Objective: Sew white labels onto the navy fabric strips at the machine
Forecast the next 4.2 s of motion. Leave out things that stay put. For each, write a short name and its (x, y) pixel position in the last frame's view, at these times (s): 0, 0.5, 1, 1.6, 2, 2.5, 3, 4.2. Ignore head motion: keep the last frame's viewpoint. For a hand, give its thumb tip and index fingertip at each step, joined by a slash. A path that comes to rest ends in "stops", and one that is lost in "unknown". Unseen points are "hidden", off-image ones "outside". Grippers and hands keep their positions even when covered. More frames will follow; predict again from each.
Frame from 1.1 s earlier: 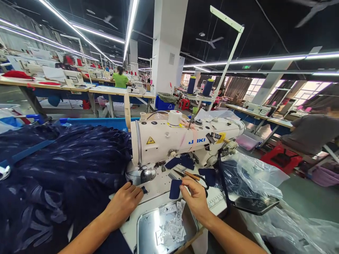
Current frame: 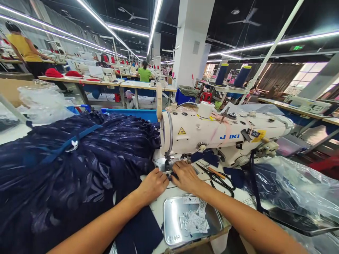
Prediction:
small navy fabric tab: (174, 175) (172, 174) (173, 174) (171, 175) (173, 172) (171, 169) (171, 169) (170, 166)
navy lace fabric strip: (169, 178) (169, 176) (170, 176) (169, 175) (169, 175) (168, 175) (168, 175) (165, 170)
left hand: (165, 181)/(164, 184) (167, 179)/(166, 182) (167, 180)/(168, 179) (166, 180)/(168, 181) (166, 181)/(165, 182) (163, 185)/(169, 177) (163, 183)/(168, 177) (164, 178)/(170, 172)
right hand: (173, 174)/(174, 174) (174, 171)/(173, 175) (174, 171)/(174, 177) (174, 176)/(169, 177) (176, 182)/(171, 182) (177, 178)/(169, 176) (178, 180)/(170, 175) (177, 176)/(170, 172)

